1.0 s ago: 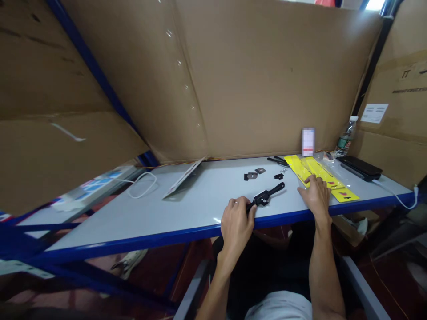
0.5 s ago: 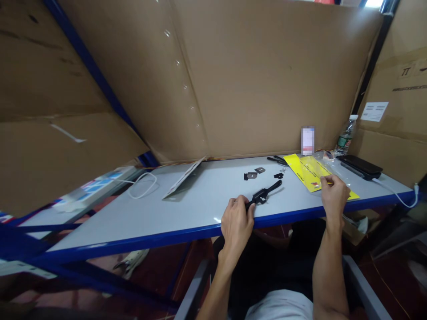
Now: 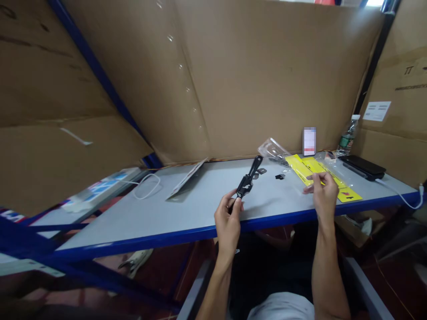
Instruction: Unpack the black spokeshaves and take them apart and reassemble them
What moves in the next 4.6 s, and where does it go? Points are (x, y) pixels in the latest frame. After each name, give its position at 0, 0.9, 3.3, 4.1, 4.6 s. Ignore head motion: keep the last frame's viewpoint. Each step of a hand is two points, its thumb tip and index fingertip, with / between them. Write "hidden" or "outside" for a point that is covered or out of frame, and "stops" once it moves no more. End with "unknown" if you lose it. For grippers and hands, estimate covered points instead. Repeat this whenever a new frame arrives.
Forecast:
black spokeshave: (245, 185) (230, 169) (271, 157) (251, 172) (248, 179)
clear plastic blister shell: (284, 161) (241, 172) (240, 171) (226, 173) (247, 187)
left hand: (240, 196)/(238, 191) (232, 177)/(230, 181) (228, 193)/(231, 182) (249, 193)/(239, 180) (253, 188)/(242, 178)
right hand: (313, 172)/(313, 179) (246, 197)/(247, 184) (286, 178)/(287, 177) (279, 183)/(275, 194) (260, 186)/(260, 190)

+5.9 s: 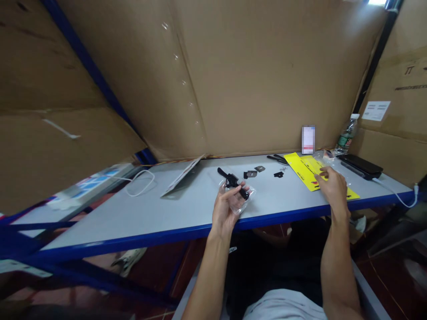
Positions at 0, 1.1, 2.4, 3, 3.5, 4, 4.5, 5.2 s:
black spokeshave: (232, 181) (238, 180) (242, 181) (250, 169) (255, 180) (248, 184) (249, 185) (254, 175)
clear plastic blister shell: (234, 192) (237, 185) (240, 187) (242, 188) (251, 187) (248, 189) (249, 191) (251, 187)
left hand: (242, 187)/(233, 181) (251, 190)/(233, 174) (242, 179)/(233, 172) (227, 174)/(237, 172) (238, 176)/(251, 171) (252, 194)/(247, 174) (255, 197)/(247, 173) (249, 183)/(251, 174)
right hand: (317, 175)/(319, 169) (307, 174)/(314, 167) (256, 190)/(257, 193) (268, 171)/(271, 175) (255, 146)/(260, 149) (252, 156)/(251, 158) (245, 160)/(247, 162) (244, 146)/(256, 149)

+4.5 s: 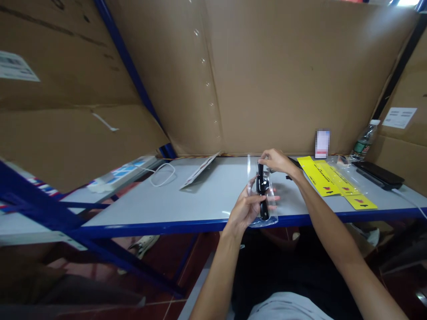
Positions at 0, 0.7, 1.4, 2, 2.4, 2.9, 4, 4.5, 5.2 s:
black spokeshave: (262, 186) (268, 176) (255, 179) (258, 180) (254, 180) (252, 181) (250, 180) (257, 179) (252, 182)
clear plastic blister shell: (262, 191) (265, 187) (253, 193) (255, 194) (253, 191) (252, 191) (249, 186) (255, 191) (252, 192)
left hand: (269, 198)/(261, 174) (264, 183)/(265, 174) (249, 179)/(257, 175) (253, 179)/(254, 176) (253, 179)/(248, 174) (262, 189)/(249, 174) (261, 187)/(245, 174) (254, 179)/(249, 176) (261, 187)/(254, 177)
right hand: (259, 161)/(261, 163) (261, 147)/(272, 151) (257, 194)/(262, 198) (268, 196)/(265, 200) (268, 194)/(261, 192) (267, 199)/(261, 198) (266, 198)/(264, 199) (272, 190)/(266, 190) (267, 203)/(260, 203)

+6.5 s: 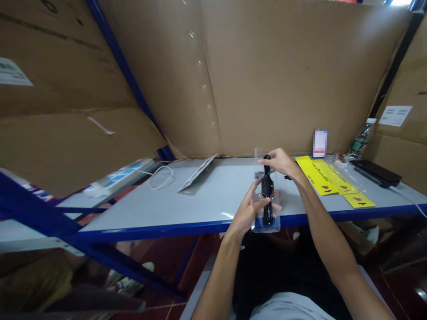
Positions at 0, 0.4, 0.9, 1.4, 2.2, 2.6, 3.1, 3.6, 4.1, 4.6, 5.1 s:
black spokeshave: (268, 186) (280, 172) (262, 175) (252, 182) (250, 186) (250, 185) (247, 186) (248, 186) (246, 188) (244, 189) (243, 189)
clear plastic blister shell: (267, 190) (263, 187) (259, 189) (251, 186) (250, 194) (250, 192) (246, 192) (247, 192) (242, 193) stops
yellow and white backing card: (314, 175) (314, 175) (314, 175) (314, 175) (314, 175) (316, 172) (315, 176) (313, 183) (309, 194) (319, 183) (325, 182)
left hand: (275, 197)/(267, 176) (265, 186)/(264, 179) (258, 181)/(253, 180) (263, 187)/(251, 176) (246, 181)/(249, 178) (242, 180)/(248, 174) (233, 182)/(243, 173) (235, 183)/(242, 173) (237, 184)/(245, 175) (239, 183)/(252, 176) (245, 188)/(249, 180)
right hand: (258, 160)/(266, 165) (286, 145)/(289, 147) (276, 174)/(281, 178) (266, 189)/(265, 192) (327, 184)/(332, 180) (318, 179)/(327, 177) unknown

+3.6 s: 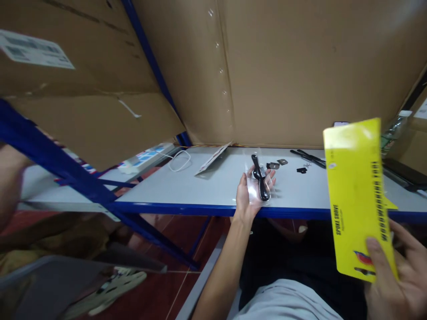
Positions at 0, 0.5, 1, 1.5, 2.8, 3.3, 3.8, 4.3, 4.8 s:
black spokeshave: (260, 176) (257, 178) (255, 179) (254, 178) (257, 183) (256, 185) (242, 181) stops
clear plastic blister shell: (258, 182) (253, 183) (253, 183) (252, 181) (259, 187) (260, 191) (244, 185) stops
yellow and white backing card: (330, 178) (327, 188) (340, 177) (342, 179) (298, 194) (311, 194) (313, 230) (321, 238) (322, 236)
left hand: (246, 172)/(254, 163) (249, 174)/(257, 165) (251, 173)/(264, 166) (256, 178)/(261, 171) (255, 173)/(261, 168) (238, 173)/(252, 168) (223, 176)/(235, 168) stops

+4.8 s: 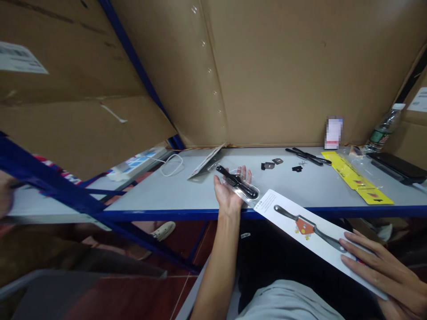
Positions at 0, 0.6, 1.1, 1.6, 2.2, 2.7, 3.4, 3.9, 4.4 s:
clear plastic blister shell: (238, 187) (233, 176) hidden hidden hidden hidden hidden hidden hidden
yellow and white backing card: (316, 237) (281, 220) (293, 219) (286, 205) (279, 197) (225, 174) (219, 160) stops
left hand: (215, 176)/(228, 169) (228, 180)/(245, 177) (265, 199)/(294, 197) (300, 211)/(285, 195) (221, 201)/(227, 187) (163, 218)/(174, 219) (249, 192)/(250, 194) stops
right hand: (367, 275)/(345, 262) (296, 256)/(289, 242) (312, 277)/(313, 249) (305, 253)/(302, 229) (307, 216)/(290, 208) (230, 193)/(221, 190) (363, 192)/(365, 185) (321, 153)/(319, 152) (323, 146)/(327, 149)

